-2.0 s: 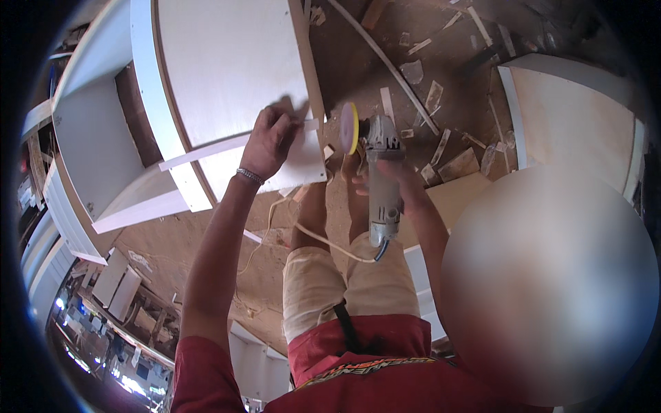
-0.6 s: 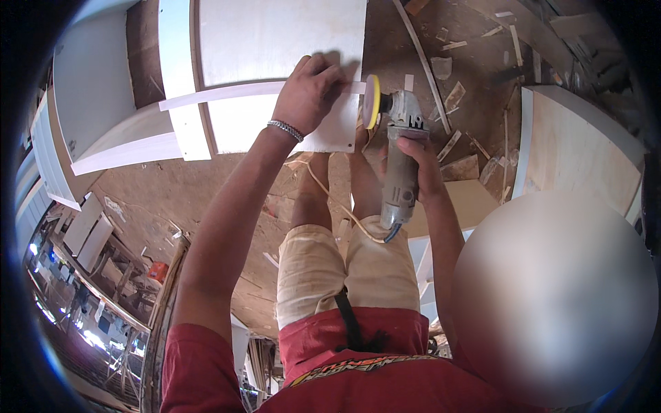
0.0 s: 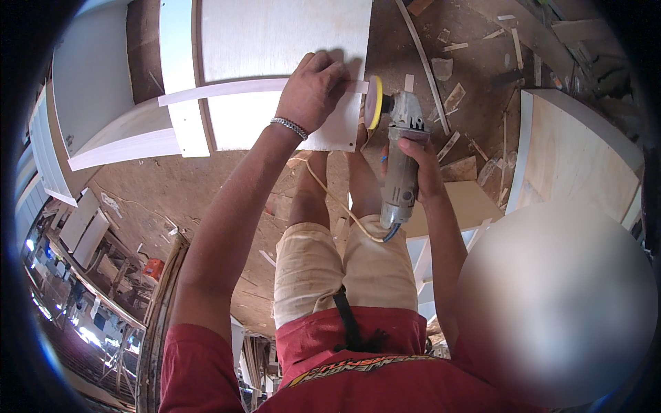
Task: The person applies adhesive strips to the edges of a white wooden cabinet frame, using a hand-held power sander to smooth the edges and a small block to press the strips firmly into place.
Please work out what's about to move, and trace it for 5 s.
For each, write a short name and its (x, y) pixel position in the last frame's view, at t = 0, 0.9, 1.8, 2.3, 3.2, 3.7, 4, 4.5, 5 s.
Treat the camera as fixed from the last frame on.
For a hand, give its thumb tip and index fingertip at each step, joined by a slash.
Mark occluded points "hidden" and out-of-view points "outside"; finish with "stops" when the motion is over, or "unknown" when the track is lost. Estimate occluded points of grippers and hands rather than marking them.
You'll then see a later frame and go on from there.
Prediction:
grey power sander with yellow disc: (402, 156) (401, 157) (426, 160) (158, 158) (242, 17) (251, 72) stops
long pale wood-grain edging strip: (261, 86) (262, 86) (242, 88) (220, 85) (362, 273) (364, 341) (389, 350) (499, 292) (531, 279)
left hand: (346, 83)/(344, 76) (345, 83)/(344, 76) (377, 252)/(378, 179) (225, 201)/(219, 176) (266, 55)/(237, 56) (318, 281)/(320, 272) (348, 357)/(347, 348) (474, 315)/(471, 306) (514, 299)/(520, 292)
right hand: (403, 142)/(394, 137) (401, 145)/(396, 135) (448, 133)/(407, 116) (207, 105)/(231, 83) (337, 291)/(337, 291) (355, 343)/(355, 338) (382, 365)/(384, 356) (470, 325)/(469, 315) (498, 306)/(497, 305)

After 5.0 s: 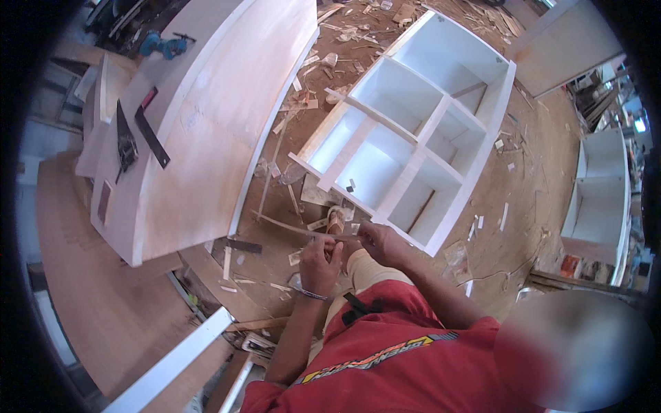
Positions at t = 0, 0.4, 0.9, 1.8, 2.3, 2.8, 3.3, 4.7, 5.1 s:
long pale wood-grain edging strip: (308, 232) (312, 168) (336, 120) (372, 123) (377, 117) (383, 123) (380, 121) (394, 126) (399, 129)
left hand: (342, 249)/(331, 242) (310, 170)/(311, 172) (333, 111)/(332, 122) (372, 116)/(380, 116) (371, 114)/(377, 114) (376, 119)/(381, 119) (376, 119)/(381, 118) (399, 130)/(402, 129) (400, 130)/(402, 129)
right hand: (364, 240)/(364, 236) (321, 161)/(327, 162) (344, 111)/(347, 116) (384, 120)/(382, 123) (409, 139)/(407, 141) (414, 143)/(412, 144) (415, 143)/(413, 146) (413, 136)/(412, 140) (412, 138)/(415, 143)

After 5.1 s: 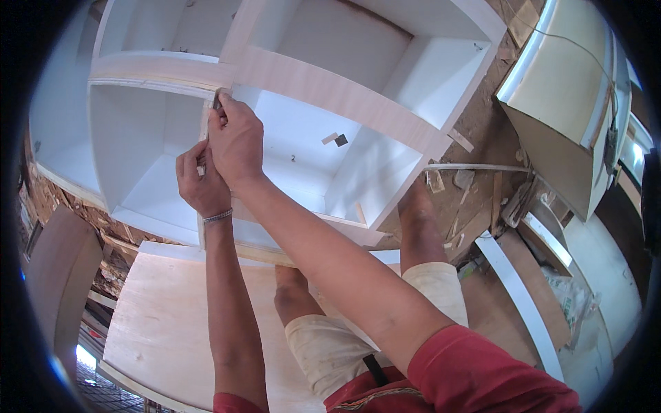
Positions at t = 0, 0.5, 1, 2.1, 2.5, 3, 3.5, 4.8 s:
long pale wood-grain edging strip: (209, 150) (209, 146) (211, 145) (204, 185) (220, 188) (221, 207) (229, 195) (210, 221)
left hand: (209, 148)/(205, 143) (208, 147)/(205, 144) (208, 148)/(205, 144) (212, 145)/(210, 141) (237, 182)/(222, 177) (212, 228)/(218, 227) (206, 213)/(215, 205) (221, 232)/(211, 227)
right hand: (215, 112)/(223, 95) (216, 109)/(222, 86) (233, 100)/(226, 86) (220, 95)/(224, 105) (225, 102)/(235, 101) (219, 148)/(229, 145) (222, 135)/(231, 128) (212, 209)/(204, 199)

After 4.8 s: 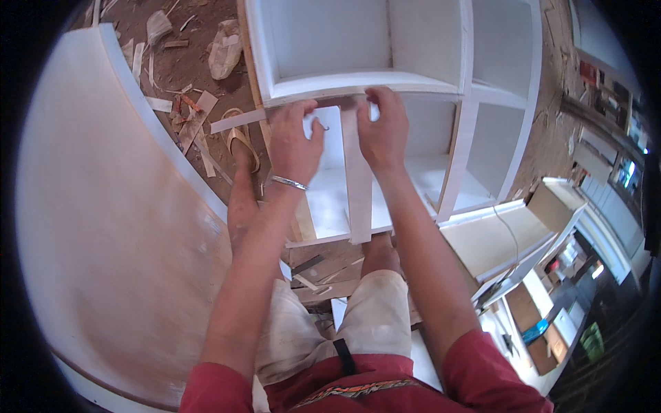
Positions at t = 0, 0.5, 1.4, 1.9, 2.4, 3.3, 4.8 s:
long pale wood-grain edging strip: (328, 101) (338, 98) (358, 69) (348, 62) (377, 84) (369, 82) (352, 96)
left hand: (317, 120)/(308, 103) (331, 96)/(335, 85) (408, 84)/(401, 68) (411, 83)/(402, 67) (441, 109)/(454, 92) (444, 113)/(445, 83) (393, 312)/(387, 304)
right hand: (360, 104)/(368, 92) (361, 98)/(362, 89) (399, 272)/(403, 260) (409, 262)/(412, 249) (403, 269)/(407, 256) (415, 267)/(417, 253) (450, 276)/(447, 274)

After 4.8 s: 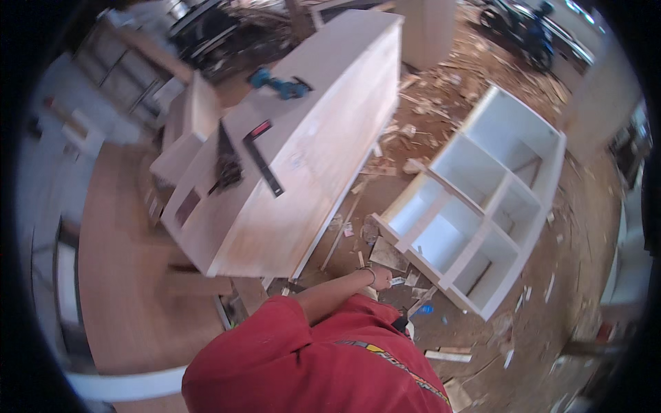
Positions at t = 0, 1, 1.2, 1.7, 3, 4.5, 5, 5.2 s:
small wooden block with dark sandpaper face: (187, 206) (174, 163) (349, 144) (461, 221) (466, 208) (417, 155) (428, 176) (420, 163)
left hand: (388, 285)/(388, 282) (202, 164)/(191, 155) (340, 158)/(341, 125) (431, 223)/(436, 214) (361, 217)/(359, 211) (355, 218)/(353, 216) stops
right hand: (423, 337)/(418, 342) (383, 271)/(386, 271) (371, 195)/(383, 191) (466, 216)/(462, 221) (471, 204)/(470, 212) (423, 157)/(421, 161) (434, 174)/(435, 180) (424, 161)/(423, 166)

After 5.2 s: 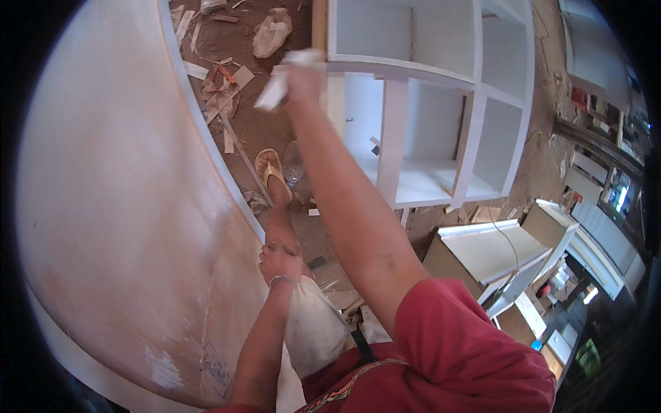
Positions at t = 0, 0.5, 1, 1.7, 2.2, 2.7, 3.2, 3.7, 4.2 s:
small wooden block with dark sandpaper face: (287, 80) (396, 251) (466, 285) (492, 307) (480, 300) (483, 298) (483, 298) hidden hidden
left hand: (292, 251)/(279, 243) (307, 247)/(292, 242) (378, 250)/(372, 241) (376, 310)/(370, 305) (505, 235)/(498, 232) (536, 192)/(532, 186) (581, 179)/(581, 180) (576, 202)/(574, 200) (578, 223)/(578, 223)
right hand: (290, 65)/(292, 69) (387, 242)/(374, 228) (463, 270)/(451, 267) (483, 304)/(492, 300) (472, 298)/(475, 296) (509, 257)/(502, 259) (552, 248)/(552, 247) (551, 249)/(551, 247) (562, 266)/(560, 263)

